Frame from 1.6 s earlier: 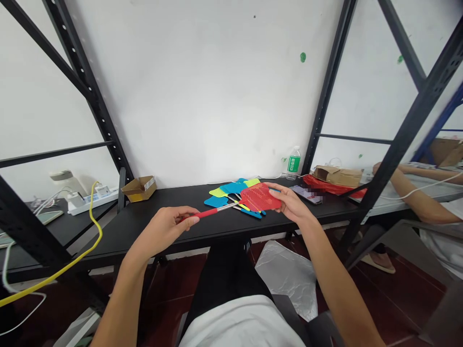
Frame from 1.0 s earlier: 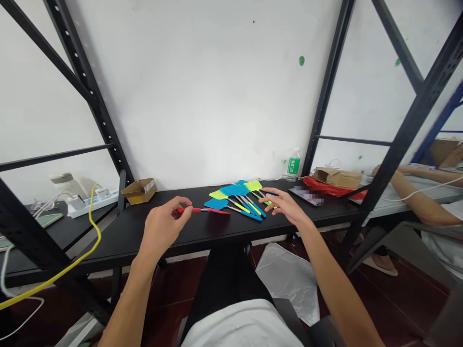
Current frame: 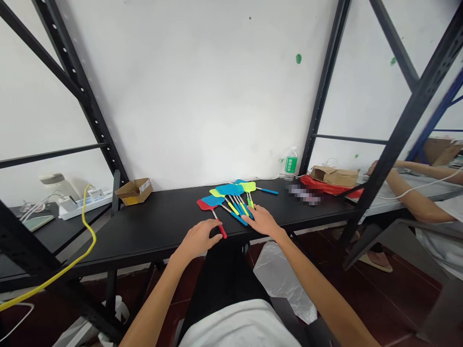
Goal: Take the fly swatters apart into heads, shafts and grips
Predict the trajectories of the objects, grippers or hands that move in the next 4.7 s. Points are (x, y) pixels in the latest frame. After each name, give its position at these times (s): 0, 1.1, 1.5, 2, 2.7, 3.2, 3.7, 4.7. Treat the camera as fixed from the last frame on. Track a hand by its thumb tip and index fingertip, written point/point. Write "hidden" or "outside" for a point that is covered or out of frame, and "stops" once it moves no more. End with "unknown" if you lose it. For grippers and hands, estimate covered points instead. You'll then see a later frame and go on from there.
red fly swatter: (213, 212) (203, 178) (205, 174) (202, 175) (205, 170) (205, 175) stops
bunch of blue and yellow fly swatters: (234, 199) (218, 167) (217, 169) (212, 172) (216, 171) (216, 175) (215, 176) (213, 182)
blue swatter grip: (269, 192) (255, 193) (244, 213) stops
left hand: (221, 233)/(223, 224) (235, 219)/(241, 201) (236, 218)/(242, 202) (237, 207)/(239, 204) (230, 205)/(230, 206) (230, 210)/(232, 211) (231, 208)/(238, 205) (226, 202)/(224, 206)
right hand: (242, 216)/(247, 206) (250, 192)/(251, 193) (230, 195)/(239, 198) (229, 194)/(225, 195) (230, 196)/(225, 196) (230, 196)/(226, 198) (230, 196)/(234, 200) (231, 190)/(231, 196)

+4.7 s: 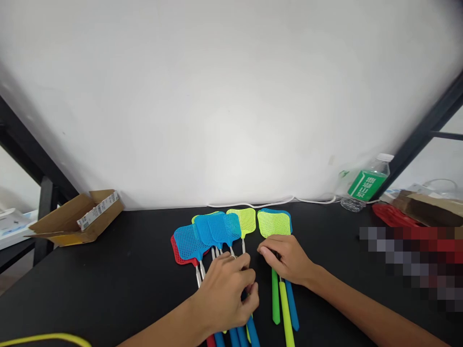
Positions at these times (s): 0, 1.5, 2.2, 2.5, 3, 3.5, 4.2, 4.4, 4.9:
red fly swatter: (195, 264) (119, 299) stops
bunch of blue and yellow fly swatters: (227, 253) (175, 264) (157, 268) stops
blue swatter head: (282, 218) (260, 212) (311, 211) (325, 222) (325, 231) (326, 233) (324, 212) (328, 207) (307, 189)
blue swatter grip: (292, 307) (299, 293) (246, 241) (252, 247) (252, 244) (249, 243) (238, 237) (247, 259) (249, 264)
metal swatter shaft: hidden (279, 250) (274, 227) (284, 237) (285, 238) (283, 239) (279, 216) (275, 222) (279, 238)
left hand: (251, 284)/(246, 295) (239, 298)/(216, 296) (240, 253)/(232, 250) (239, 254)/(235, 252) (240, 248)/(236, 255) (238, 235)/(222, 258) (229, 231)/(216, 252) (237, 248)/(224, 264) (240, 256)/(240, 252)
right hand: (263, 248)/(260, 256) (269, 233)/(274, 245) (283, 217)/(278, 223) (279, 223)/(271, 239) (272, 228)/(279, 259) (272, 229)/(272, 257) (288, 212)/(282, 216) (286, 213)/(281, 218) (285, 214)/(276, 223)

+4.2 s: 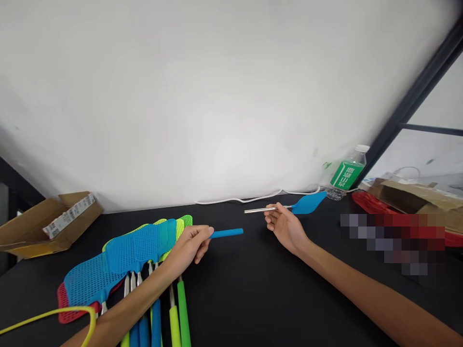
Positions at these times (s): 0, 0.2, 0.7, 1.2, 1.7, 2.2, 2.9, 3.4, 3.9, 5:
blue swatter head: (308, 202) (311, 198) (291, 181) (290, 182) (263, 185) (252, 191) (250, 196) (225, 230) (223, 237) (218, 237)
blue swatter grip: (226, 233) (236, 254) (238, 258) (243, 255) (240, 260) (222, 277) (235, 273) (234, 276) stops
metal swatter shaft: (266, 209) (263, 215) (267, 230) (268, 230) (280, 240) (283, 243) (287, 248) (289, 277) (264, 259) (260, 247)
left hand: (216, 228)/(204, 250) (225, 244)/(212, 261) (228, 251)/(229, 248) (226, 259)/(234, 252) (226, 261)/(236, 255) (222, 259)/(232, 265) (225, 258)/(233, 254) (225, 256)/(245, 250) (222, 254)/(243, 246) (217, 248)/(237, 237)
right hand: (275, 204)/(269, 209) (273, 206)/(268, 211) (272, 206)/(264, 217) (272, 206)/(263, 217) (269, 209)/(258, 223) (266, 212)/(260, 221) (264, 215)/(267, 229) (248, 251)/(260, 269) (247, 259)/(257, 275) (249, 247)/(244, 241)

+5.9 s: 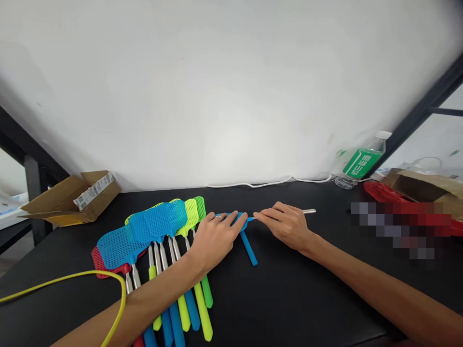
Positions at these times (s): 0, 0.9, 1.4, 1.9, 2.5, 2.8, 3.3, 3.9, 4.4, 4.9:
metal swatter shaft: (284, 215) (279, 221) (281, 220) (280, 225) (286, 223) (287, 224) (279, 222) (272, 220) (282, 235) (283, 234)
right hand: (266, 214)/(256, 215) (259, 220)/(254, 220) (259, 219)/(258, 220) (261, 221)/(260, 224) (261, 225)/(272, 234) (265, 230)/(273, 237) (263, 222)/(268, 223) (269, 219)/(259, 205) (270, 218)/(263, 207) (271, 212)/(266, 201)

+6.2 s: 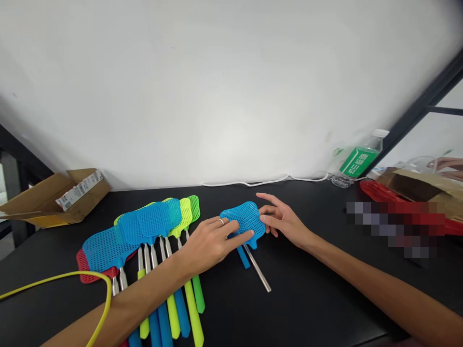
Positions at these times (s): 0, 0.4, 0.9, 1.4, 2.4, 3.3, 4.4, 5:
blue swatter head: (244, 222) (279, 205) stops
blue swatter grip: (242, 254) (235, 263) (232, 256) (234, 248) (236, 236) stops
metal swatter shaft: (258, 269) (258, 269) (239, 253) (249, 216) (251, 221) (255, 218) (269, 220) (262, 222)
green swatter head: (195, 205) (195, 205) (195, 205) (195, 205) (195, 205) (195, 205) (195, 205) (212, 190)
swatter shaft with green grip: (197, 284) (197, 284) (197, 284) (197, 284) (197, 284) (197, 284) (194, 263) (205, 246)
left hand: (237, 235)/(251, 233) (242, 244)/(244, 241) (238, 238)/(242, 239) (241, 243)/(245, 230) (243, 251)/(251, 234) (226, 232)/(232, 222) (203, 285)/(203, 277) (205, 272)/(212, 251)
right hand: (261, 217)/(256, 195) (288, 197)/(281, 190) (255, 257)/(244, 247) (253, 247)/(243, 222) (256, 252)/(250, 237) (256, 233)/(252, 229) (263, 216)/(260, 222) (264, 213)/(258, 222)

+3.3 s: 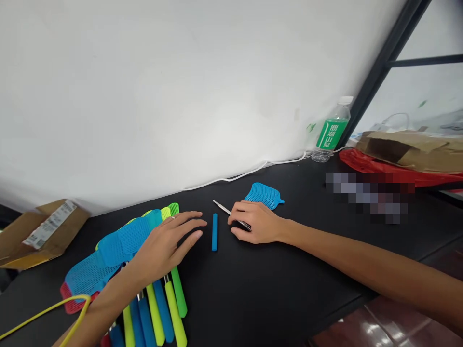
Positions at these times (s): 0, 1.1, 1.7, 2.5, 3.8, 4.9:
metal swatter shaft: (231, 215) (246, 214) (237, 219) (247, 216) stops
green swatter head: (174, 209) (174, 209) (184, 197) (284, 188) (262, 175) (271, 197)
swatter shaft with green grip: (176, 281) (171, 274) (174, 258) (230, 214) (211, 208) (199, 208)
left hand: (199, 237)/(208, 225) (181, 294)/(184, 285) (172, 285)/(183, 260) (214, 224)/(209, 229) (193, 221)/(193, 224) (174, 217)/(176, 231)
right hand: (233, 230)/(230, 227) (238, 212)/(237, 218) (235, 210)/(233, 219) (240, 195)/(244, 215) (257, 175)/(256, 184) (286, 158)/(293, 173)

